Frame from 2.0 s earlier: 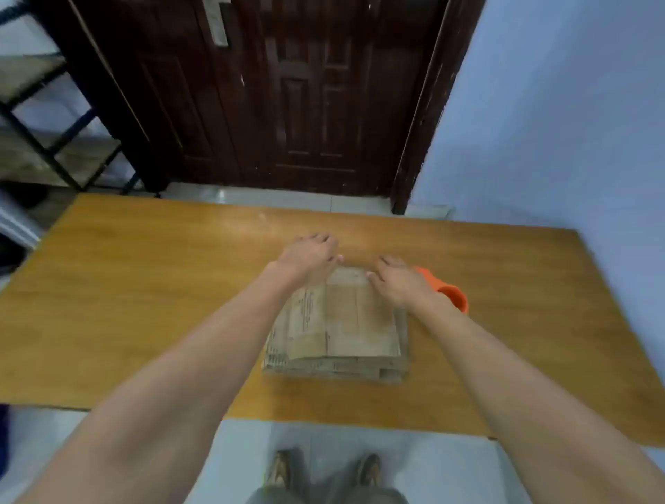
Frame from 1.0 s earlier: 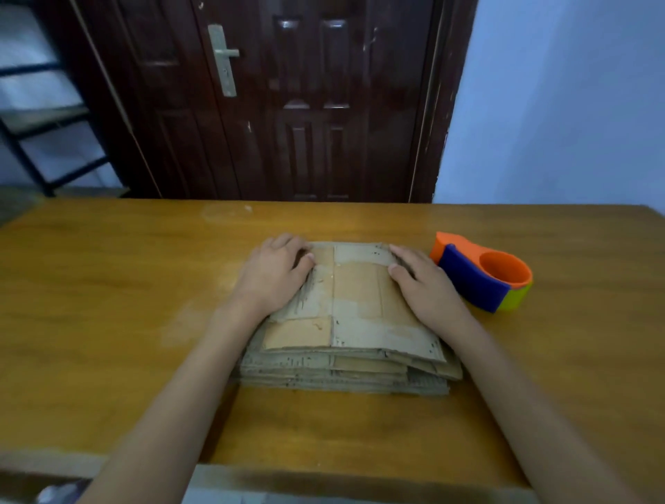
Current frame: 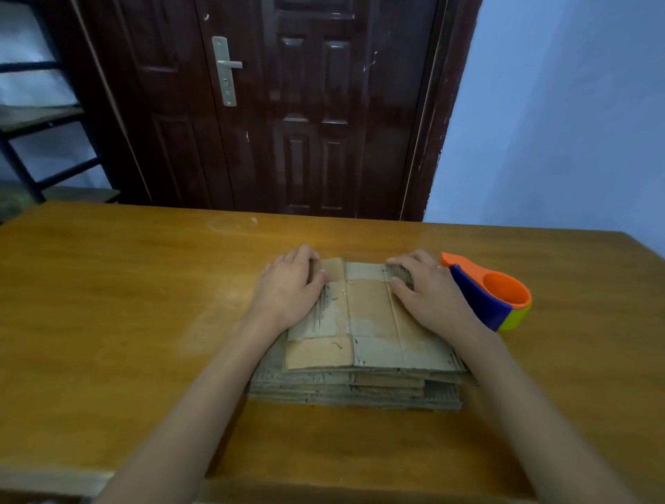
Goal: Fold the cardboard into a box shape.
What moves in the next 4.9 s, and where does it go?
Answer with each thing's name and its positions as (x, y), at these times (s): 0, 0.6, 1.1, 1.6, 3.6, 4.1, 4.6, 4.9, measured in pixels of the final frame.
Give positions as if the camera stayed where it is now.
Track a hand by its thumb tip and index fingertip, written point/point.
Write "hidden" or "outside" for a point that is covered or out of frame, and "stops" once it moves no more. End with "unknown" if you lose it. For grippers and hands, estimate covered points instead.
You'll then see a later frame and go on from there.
small cardboard box: (366, 315) (380, 280) (383, 366) (377, 377) (400, 392) (388, 390) (382, 392) (367, 362)
left hand: (323, 266)/(317, 260) (331, 210)/(323, 196) (380, 417)/(289, 294) (362, 406)/(297, 322) (398, 387)/(376, 295) (356, 336)/(354, 335) (353, 359)/(351, 323) (397, 341)/(384, 303)
right hand: (392, 276)/(385, 259) (433, 259)/(467, 219) (445, 355)/(452, 296) (423, 380)/(435, 336) (505, 344)/(425, 303) (448, 338)/(434, 313) (448, 333)/(420, 319) (446, 316)/(432, 294)

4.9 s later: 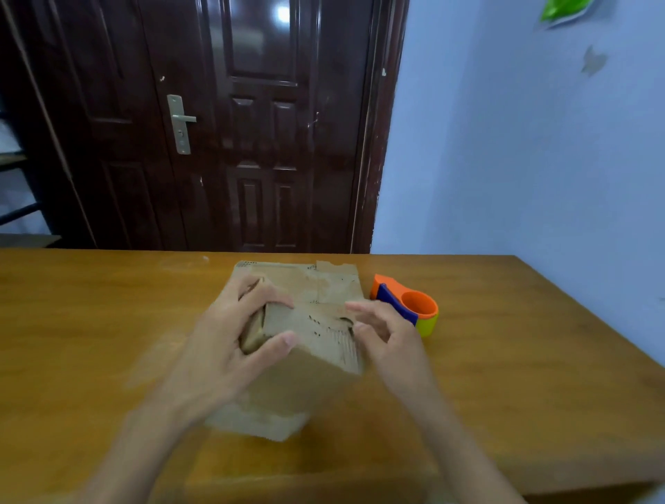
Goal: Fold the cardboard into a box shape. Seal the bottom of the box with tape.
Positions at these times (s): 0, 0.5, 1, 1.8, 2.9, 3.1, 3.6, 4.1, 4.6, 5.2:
small cardboard box: (291, 358) (273, 371) (270, 373) (238, 387) (235, 392) (231, 394) (225, 398) (229, 404) stops
orange and blue tape dispenser: (406, 303) (391, 301) (387, 316) (344, 365) (351, 346) (341, 345) (327, 350) (345, 360) (371, 373) (326, 359)
left hand: (299, 329)/(297, 308) (344, 352)/(339, 334) (339, 356)/(337, 329) (280, 388)/(300, 296) (279, 376)/(303, 322) (279, 378)/(299, 323) (276, 382)/(297, 327) (270, 396)/(301, 339) (271, 392)/(302, 336) (277, 395)/(290, 298)
right hand: (356, 321)/(345, 305) (385, 302)/(405, 290) (411, 317)/(402, 301) (363, 336)/(345, 344) (370, 315)/(351, 321) (362, 320)/(342, 321) (349, 325)/(333, 330) (372, 333)/(342, 330) (401, 342)/(368, 338) (343, 319)/(327, 328)

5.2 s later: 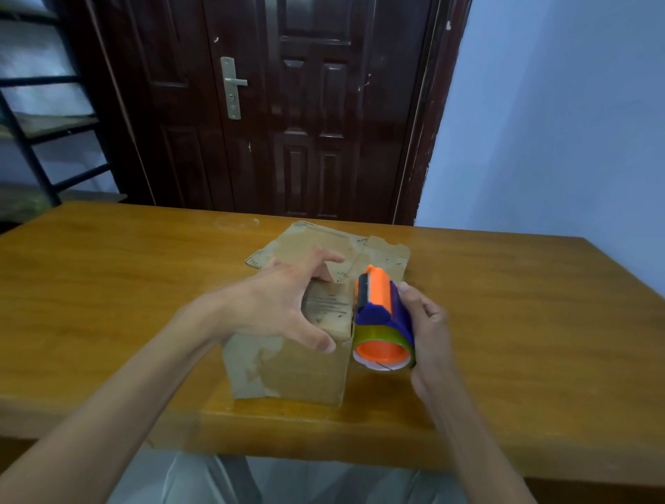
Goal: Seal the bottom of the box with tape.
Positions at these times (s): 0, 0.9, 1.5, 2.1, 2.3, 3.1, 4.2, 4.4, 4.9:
small cardboard box: (289, 348) (299, 333) (307, 337) (304, 339) (301, 340) (299, 343) (299, 344) (300, 344) (307, 337)
orange and blue tape dispenser: (381, 320) (380, 327) (377, 331) (378, 346) (378, 346) (377, 347) (378, 351) (379, 350) (382, 339)
left hand: (333, 348)/(347, 258) (336, 360)/(346, 295) (323, 369)/(332, 321) (337, 355)/(331, 329) (336, 352)/(340, 311) (325, 347)/(340, 313) (336, 363)/(335, 325) (348, 374)/(334, 343) (355, 359)/(353, 284)
right hand: (400, 284)/(381, 291) (398, 291)/(386, 316) (395, 301)/(383, 327) (396, 308)/(388, 340) (397, 310)/(389, 339) (397, 311)/(388, 340) (399, 315)/(390, 346) (396, 313)/(393, 347) (393, 304)/(371, 315)

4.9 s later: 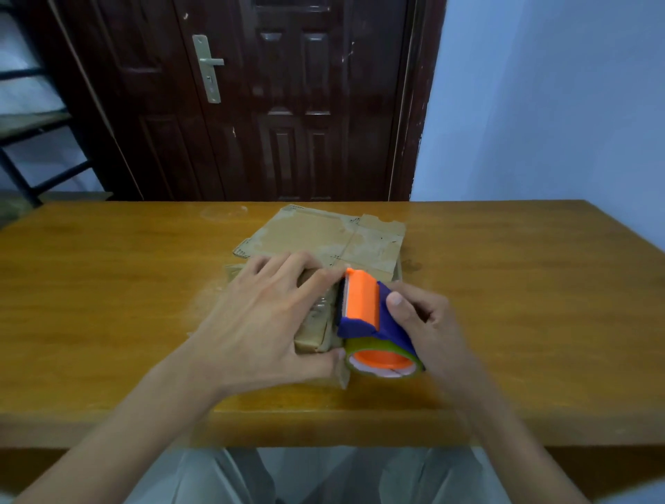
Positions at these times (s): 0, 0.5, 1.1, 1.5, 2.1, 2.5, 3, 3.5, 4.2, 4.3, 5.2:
small cardboard box: (296, 327) (339, 326) (331, 332) (322, 334) (323, 326) (327, 331) (329, 334) (335, 332) (332, 340) (333, 340) (336, 345)
orange and blue tape dispenser: (376, 323) (352, 261) (333, 266) (399, 257) (420, 288) (430, 303) (453, 302) (445, 314) (454, 318) (456, 321) (475, 342)
left hand: (349, 347)/(342, 267) (319, 287)/(310, 259) (283, 295)/(279, 255) (266, 317)/(258, 262) (271, 308)/(270, 259) (277, 314)/(280, 266) (273, 315)/(284, 270) (333, 312)/(357, 254) (365, 350)/(354, 282) (365, 353)/(353, 283) (367, 356)/(356, 289)
right hand: (386, 285)/(363, 299) (300, 210)/(317, 242) (275, 235)/(303, 251) (353, 227)/(369, 245) (393, 259)/(400, 280) (405, 274)/(411, 294) (429, 270)/(429, 291) (421, 286)/(427, 306) (432, 283)/(430, 304) (435, 285)/(429, 305) (454, 310)/(462, 327)

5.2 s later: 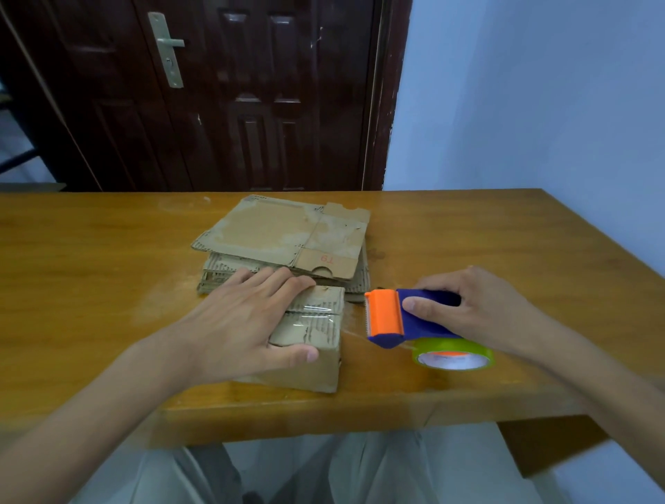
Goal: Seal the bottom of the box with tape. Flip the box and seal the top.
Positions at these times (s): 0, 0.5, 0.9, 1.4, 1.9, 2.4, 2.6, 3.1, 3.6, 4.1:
small cardboard box: (291, 336) (287, 336) (286, 338) (284, 336) (292, 329) (274, 331) (287, 331) (290, 332) (301, 329) (305, 332)
orange and blue tape dispenser: (426, 326) (407, 321) (381, 322) (416, 287) (425, 295) stops
left hand: (320, 345)/(313, 278) (321, 340)/(312, 277) (322, 340)/(312, 276) (323, 338)/(320, 256) (289, 337)/(276, 263) (272, 346)/(258, 282) (274, 345)/(262, 282) (256, 289)/(267, 265) (277, 294)/(255, 269) (264, 300)/(261, 279)
right hand: (405, 296)/(416, 313) (356, 287)/(387, 295) (345, 294)/(394, 294) (408, 295)/(422, 265) (324, 320)/(314, 293) (299, 317)/(290, 295) (330, 310)/(317, 291) (325, 309)/(321, 293) (287, 303)/(351, 243) (327, 296)/(370, 256)

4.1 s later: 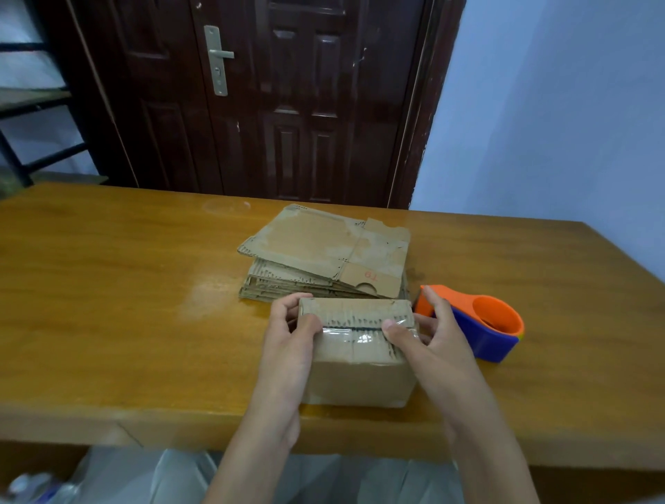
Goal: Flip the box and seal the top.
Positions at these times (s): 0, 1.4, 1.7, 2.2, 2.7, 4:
small cardboard box: (356, 350) (348, 357) (347, 358) (343, 359) (344, 378) (360, 340)
left hand: (318, 313)/(316, 292) (443, 388)/(416, 278) (433, 383)/(419, 291) (432, 376)/(421, 292) (393, 294)/(404, 262) (352, 321)/(327, 281)
right hand: (382, 316)/(424, 278) (401, 317)/(389, 332) (402, 325)/(382, 341) (410, 335)/(416, 308) (361, 313)/(358, 271) (379, 325)/(406, 285)

